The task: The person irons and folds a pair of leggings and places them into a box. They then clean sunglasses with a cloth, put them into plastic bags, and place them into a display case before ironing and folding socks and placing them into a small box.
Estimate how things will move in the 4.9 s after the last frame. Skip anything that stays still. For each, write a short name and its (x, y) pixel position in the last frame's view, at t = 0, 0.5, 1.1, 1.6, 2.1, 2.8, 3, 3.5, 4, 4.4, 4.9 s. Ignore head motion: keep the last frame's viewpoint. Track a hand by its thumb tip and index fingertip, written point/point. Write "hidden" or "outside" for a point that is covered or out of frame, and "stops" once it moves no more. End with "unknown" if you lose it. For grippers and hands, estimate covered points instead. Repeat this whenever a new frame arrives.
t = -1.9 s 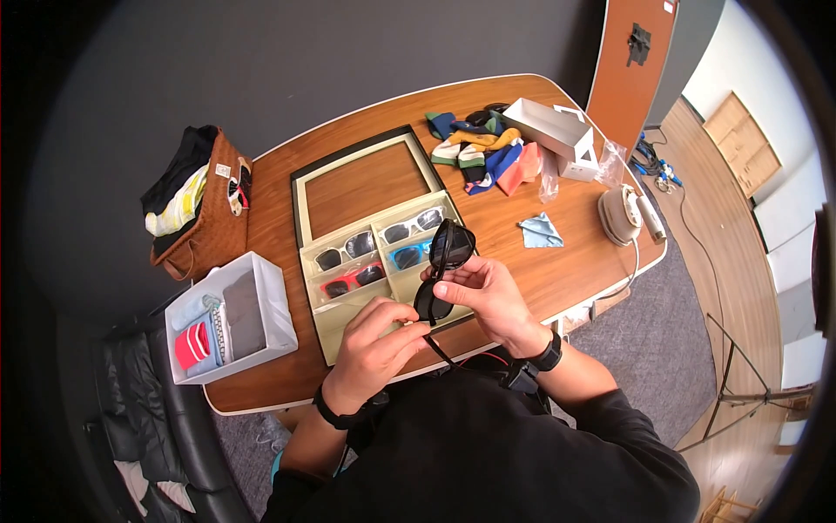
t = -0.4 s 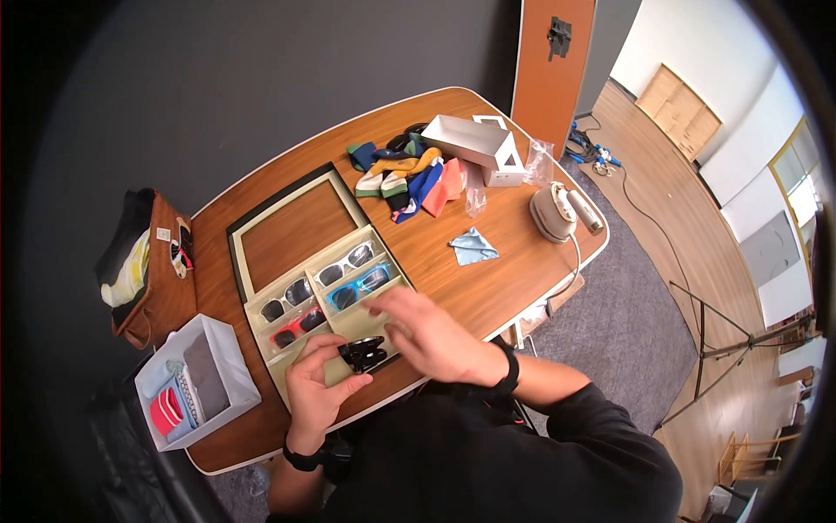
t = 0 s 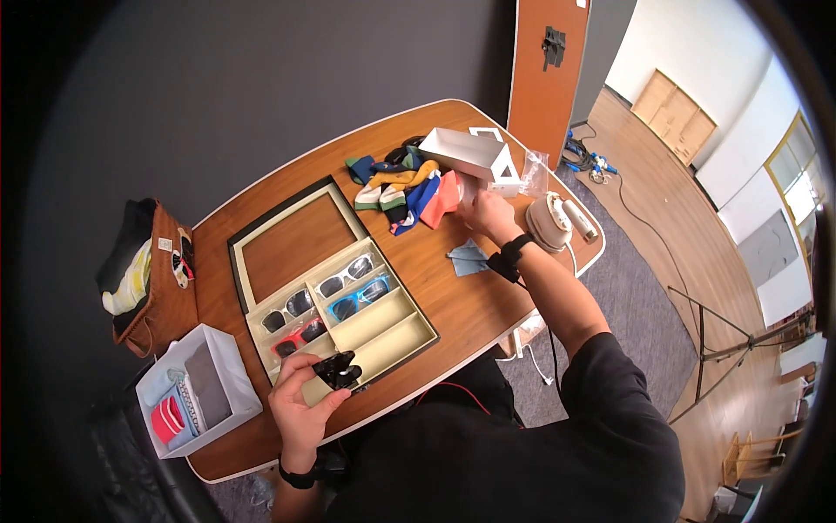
black round sunglasses: (337, 370) (337, 379) (329, 349) (301, 339) (298, 338) (331, 354) (351, 359) (355, 360) (339, 355) (325, 351) (314, 343)
clear plastic bag: (468, 191) (460, 241) (389, 331) (354, 309) (348, 301) (400, 268) (401, 275) (390, 278) (400, 275) (390, 282) (391, 286)
left hand: (349, 392)/(326, 372) (347, 402)/(327, 371) (334, 375)/(326, 336) (300, 356)/(298, 336) (305, 359)/(295, 336) (342, 378)/(330, 349) (352, 378)/(346, 362) (360, 378)/(346, 362) (351, 376)/(327, 360) (329, 371)/(319, 359) (322, 361)/(315, 350)
right hand: (466, 204)/(478, 204) (482, 247)/(478, 256) (420, 311)/(415, 316) (399, 302)/(389, 298) (412, 283)/(407, 281) (406, 270)/(389, 267) (411, 268)/(392, 259) (390, 294)/(379, 286) (384, 294)/(380, 296) (380, 293)/(376, 299) (371, 305)/(369, 307)

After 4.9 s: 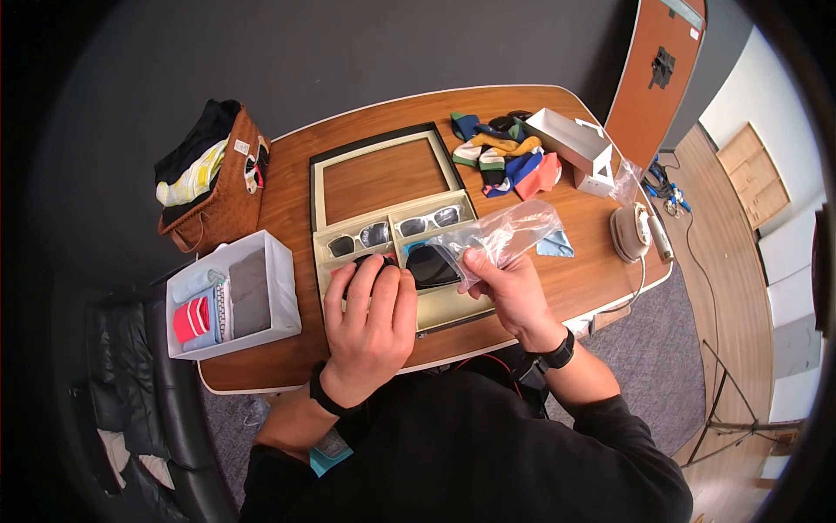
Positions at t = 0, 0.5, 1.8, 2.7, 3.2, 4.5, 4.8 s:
black round sunglasses: (404, 271) (409, 270) (449, 268) (412, 311) (406, 327) (367, 297) (372, 297)
clear plastic bag: (496, 237) (474, 243) (471, 237) (408, 300) (406, 326) (368, 296) (373, 297)
left hand: (405, 292)/(403, 278) (418, 292)/(412, 283) (421, 322)/(412, 305) (401, 308)/(385, 250) (362, 320)/(355, 282) (327, 300)/(323, 292) (332, 297)/(328, 297)
right hand: (468, 251)/(462, 253) (447, 253)/(433, 271) (454, 270)/(437, 279) (437, 352)/(458, 347) (459, 352)/(466, 349) (396, 280)/(395, 281) (401, 279)/(400, 278)

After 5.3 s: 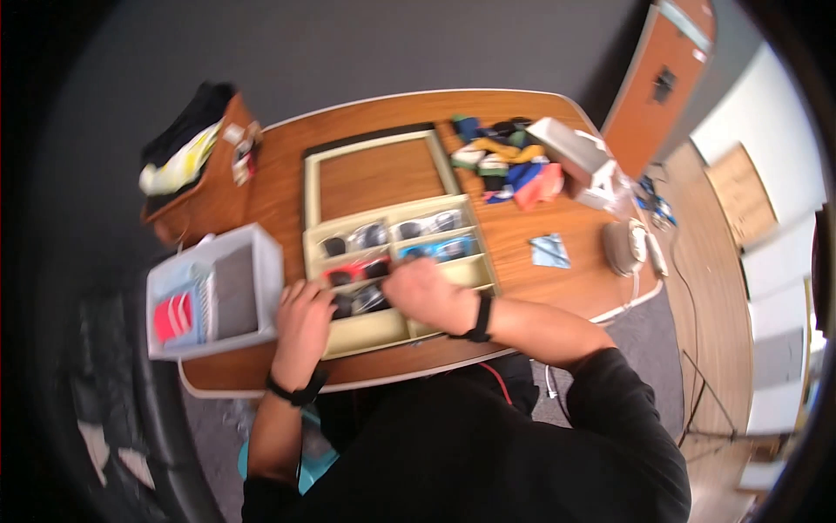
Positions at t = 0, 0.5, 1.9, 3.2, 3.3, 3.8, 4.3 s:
clear plastic bag: (623, 199) (623, 199) (650, 267) (584, 237) stops
black thin-armed sunglasses: (509, 127) (509, 127) (513, 122) (430, 322) (418, 323) (402, 308) (441, 331)
left hand: (334, 312)/(331, 301) (354, 307)/(352, 292) (507, 129)/(503, 118) (425, 344)/(405, 296) (410, 345)/(396, 313) (368, 308)/(359, 305) (405, 315)/(403, 288)
right hand: (400, 288)/(404, 291) (499, 268)/(500, 259) (644, 281)/(650, 286) (455, 338)/(459, 332) (450, 342)/(449, 334) (478, 291)/(483, 292) (486, 277)/(493, 286)

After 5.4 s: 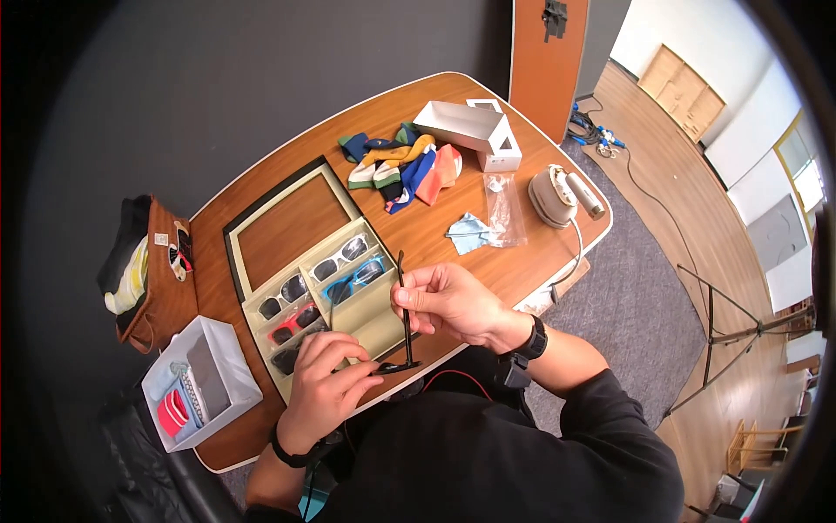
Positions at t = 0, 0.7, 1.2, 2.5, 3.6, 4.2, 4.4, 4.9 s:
black thin-armed sunglasses: (376, 367) (336, 396) (335, 384) (350, 405) (329, 408) (277, 392) (288, 360) (310, 351)
light blue cleaning cloth: (469, 234) (466, 234) (451, 262) (407, 392) (398, 392) (427, 368) (394, 357) (352, 384)
left hand: (376, 381)/(372, 368) (336, 413)/(322, 405) (328, 393)/(326, 390) (338, 407)/(340, 402) (326, 411)/(330, 401) (261, 383)/(281, 387) (272, 365)/(290, 363) (287, 352)/(308, 356)
right hand: (395, 292)/(396, 310) (464, 211)/(465, 211) (478, 249)/(471, 251) (400, 378)/(384, 373) (387, 383)/(371, 379) (423, 359)/(414, 350) (399, 362)/(392, 348) (368, 389)/(362, 379)

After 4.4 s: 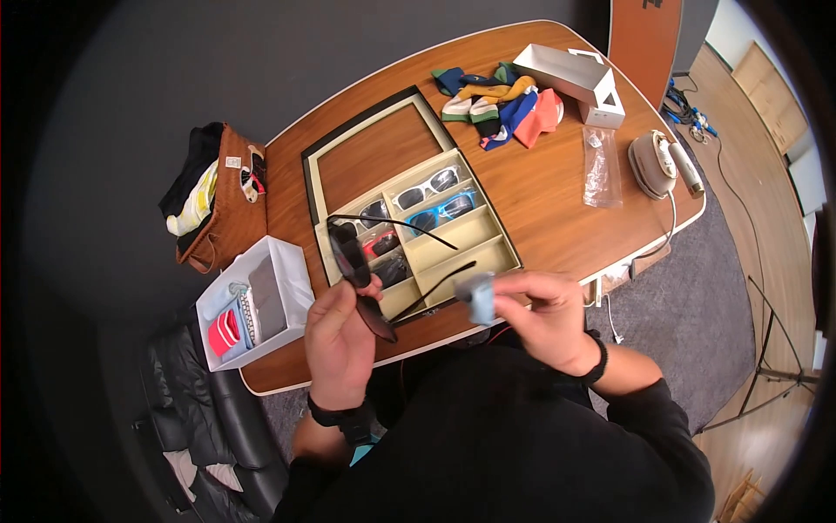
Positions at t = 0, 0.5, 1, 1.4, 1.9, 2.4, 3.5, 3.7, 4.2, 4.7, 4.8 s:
black thin-armed sunglasses: (361, 285) (387, 278) (350, 285) (378, 275) (337, 284) (371, 290) (440, 271) (442, 269) (441, 271) (422, 263) (405, 257)
light blue cleaning cloth: (478, 298) (424, 322) (428, 308) (419, 328) (454, 288) (548, 248) (462, 223) (465, 217) (464, 219) (505, 221) (540, 218)
left hand: (341, 289)/(362, 289) (360, 276)/(384, 283) (322, 284)/(346, 289) (348, 273)/(370, 275) (308, 287)/(333, 289) (362, 296)/(367, 300) (445, 268)/(435, 269) (440, 267)/(431, 270) (440, 271)/(431, 273) (423, 267)/(414, 271) (404, 259)/(395, 263)
right hand: (483, 304)/(479, 287) (441, 329)/(438, 317) (467, 294)/(454, 276) (441, 315)/(430, 299) (478, 281)/(467, 262) (559, 239)/(560, 246) (473, 282)/(474, 263) (483, 263)/(479, 233) (488, 250)/(479, 220) (549, 193)/(545, 170) (572, 179)/(567, 158)

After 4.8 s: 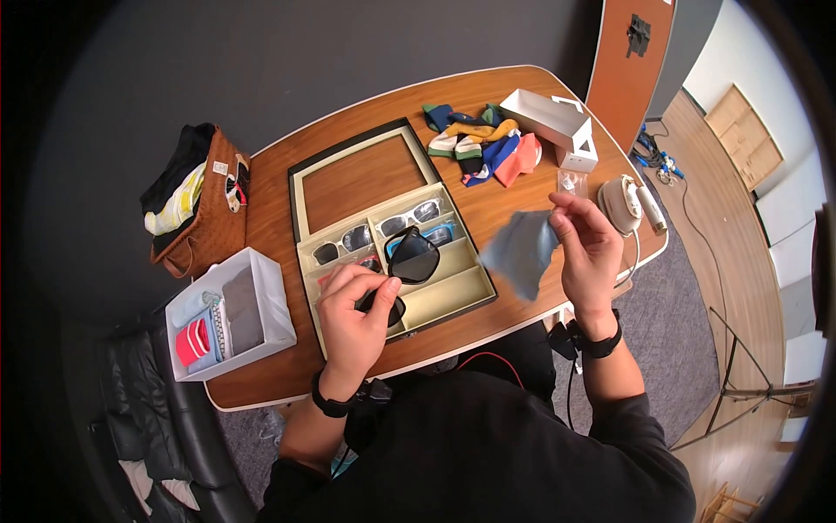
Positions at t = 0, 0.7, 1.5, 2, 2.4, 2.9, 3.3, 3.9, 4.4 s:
black thin-armed sunglasses: (397, 278) (422, 305) (405, 289) (415, 297) (423, 295) (419, 305) (433, 306) (432, 314) (422, 309)
light blue cleaning cloth: (522, 250) (450, 235) (430, 244) (448, 273) (459, 274) (452, 289) (460, 297) (457, 304) (465, 286)
left hand: (397, 280)/(388, 283) (433, 289)/(428, 285) (409, 273)/(411, 259) (423, 297)/(416, 295) (435, 304)/(420, 300) (425, 312)/(417, 305) (427, 316)/(422, 311) (425, 324)/(416, 318) (422, 315)/(411, 312)
right hand: (553, 217)/(550, 198) (424, 284)/(411, 275) (472, 226)/(471, 212) (446, 278)/(448, 263) (452, 281)/(447, 268) (443, 304)/(447, 284) (448, 309)/(457, 291) (449, 324)/(443, 312) (448, 310)/(451, 301)

